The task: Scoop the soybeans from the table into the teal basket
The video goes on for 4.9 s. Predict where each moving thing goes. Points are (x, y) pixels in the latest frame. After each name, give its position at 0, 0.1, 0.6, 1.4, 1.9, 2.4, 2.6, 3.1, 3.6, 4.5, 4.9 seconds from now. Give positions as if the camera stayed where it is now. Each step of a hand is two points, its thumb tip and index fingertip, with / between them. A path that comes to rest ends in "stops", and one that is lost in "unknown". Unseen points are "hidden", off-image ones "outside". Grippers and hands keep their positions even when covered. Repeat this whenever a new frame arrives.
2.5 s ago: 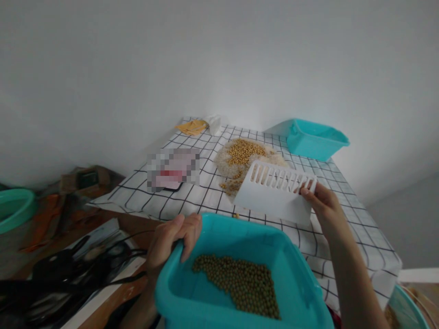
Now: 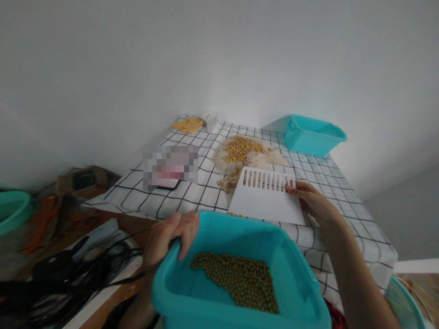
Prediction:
white slotted plastic scraper: (267, 195) (266, 195) (270, 194) (264, 195) (265, 193) (270, 191) (278, 178) (282, 177) (276, 178) stops
right hand: (283, 188)/(282, 191) (284, 188)/(282, 191) (290, 187)/(286, 187) (283, 189)/(279, 189) (284, 188)/(281, 188) (289, 186)/(285, 187) (299, 179)/(293, 178) (304, 176)/(299, 176) (299, 178)/(295, 179) (300, 181)/(295, 180) (302, 183)/(296, 184)

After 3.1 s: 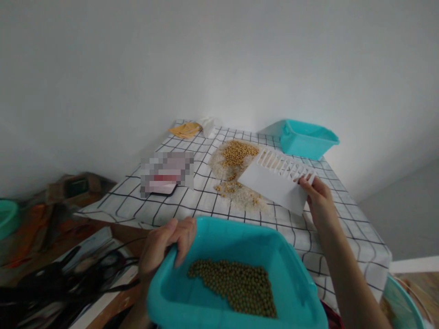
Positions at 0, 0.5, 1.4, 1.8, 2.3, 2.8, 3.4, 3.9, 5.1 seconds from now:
white slotted plastic scraper: (279, 180) (274, 182) (273, 185) (275, 185) (295, 194) (295, 200) (295, 200) (292, 205) (275, 194)
teal basket with soybeans: (234, 281) (235, 280) (239, 282) (240, 282) (242, 281) (244, 282) (243, 282) (244, 280) (237, 267)
left hand: (175, 218)/(176, 270) (179, 217)/(177, 269) (183, 218)/(182, 270) (183, 219)/(183, 271) (186, 215)/(182, 268) (188, 219)/(183, 271) (188, 218)/(184, 271) (187, 218)/(184, 273) (181, 222)/(179, 270)
right hand: (300, 179)/(296, 179) (296, 181)/(291, 182) (297, 184)/(292, 184) (299, 186)/(293, 187) (321, 194)/(315, 194) (320, 200)/(316, 203) (320, 200)/(314, 202) (316, 201)/(310, 202) (298, 190)/(290, 189)

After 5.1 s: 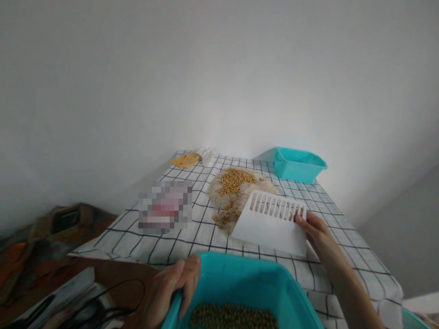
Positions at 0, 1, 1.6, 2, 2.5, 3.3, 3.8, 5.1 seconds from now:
white slotted plastic scraper: (273, 222) (273, 195) (286, 195) (261, 225) (274, 201) (276, 209) (288, 198) (277, 210)
teal basket with soybeans: (238, 312) (237, 323) outside (236, 325) (237, 323) (236, 328) stops
left hand: (180, 259)/(175, 319) (178, 259)/(173, 321) (175, 271)/outside (174, 266)/(173, 324) (176, 265)/(173, 325) (177, 263)/(176, 322) stops
right hand: (295, 217)/(287, 216) (290, 196)/(288, 199) (307, 199)/(303, 201) (287, 217)/(280, 218) (292, 202)/(289, 204) (297, 209)/(293, 212) (309, 200)/(307, 203) (299, 212)/(295, 214)

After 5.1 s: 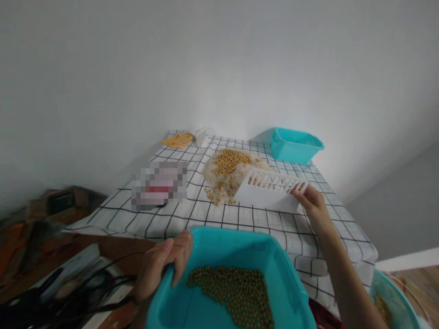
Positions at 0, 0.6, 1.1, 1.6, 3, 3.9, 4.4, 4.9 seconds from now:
white slotted plastic scraper: (271, 189) (270, 190) (269, 191) (268, 193) (256, 206) (253, 206) (264, 189) (268, 186)
right hand: (292, 190)/(288, 192) (292, 190)/(288, 192) (291, 192)/(286, 192) (290, 192)/(286, 196) (273, 195)/(267, 197) (272, 201)/(265, 198) (286, 186)/(281, 187) (287, 183)/(283, 183)

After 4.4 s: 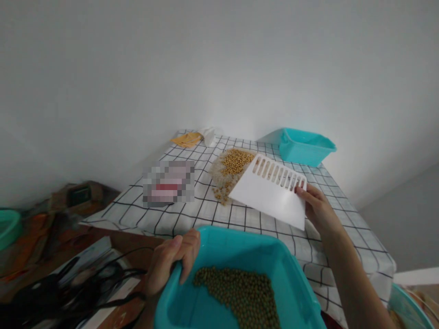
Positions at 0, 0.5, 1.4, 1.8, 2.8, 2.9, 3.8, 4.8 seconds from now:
white slotted plastic scraper: (272, 190) (276, 187) (249, 172) (235, 180) (265, 183) (263, 185) (339, 230) (273, 217)
right hand: (295, 188)/(290, 189) (296, 185)/(291, 185) (272, 171)/(264, 171) (252, 182)/(244, 184) (281, 188)/(277, 189) (281, 188)/(278, 187) (364, 230)/(359, 229) (294, 207)/(290, 211)

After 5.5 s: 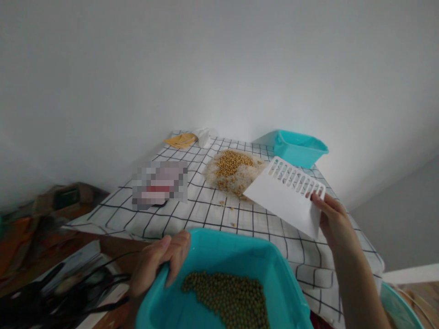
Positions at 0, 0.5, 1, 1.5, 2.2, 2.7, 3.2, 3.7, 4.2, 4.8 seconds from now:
white slotted plastic scraper: (289, 195) (267, 199) (259, 210) (274, 199) (253, 188) (259, 194) (258, 196) (257, 197) (260, 194) (259, 198)
right hand: (311, 195)/(305, 196) (287, 194)/(283, 197) (279, 202)/(275, 205) (292, 195)/(289, 196) (272, 183)/(268, 185) (277, 188)/(273, 190) (278, 190)/(275, 194) (277, 191)/(272, 191) (280, 188)/(277, 192) (278, 191)/(274, 193)

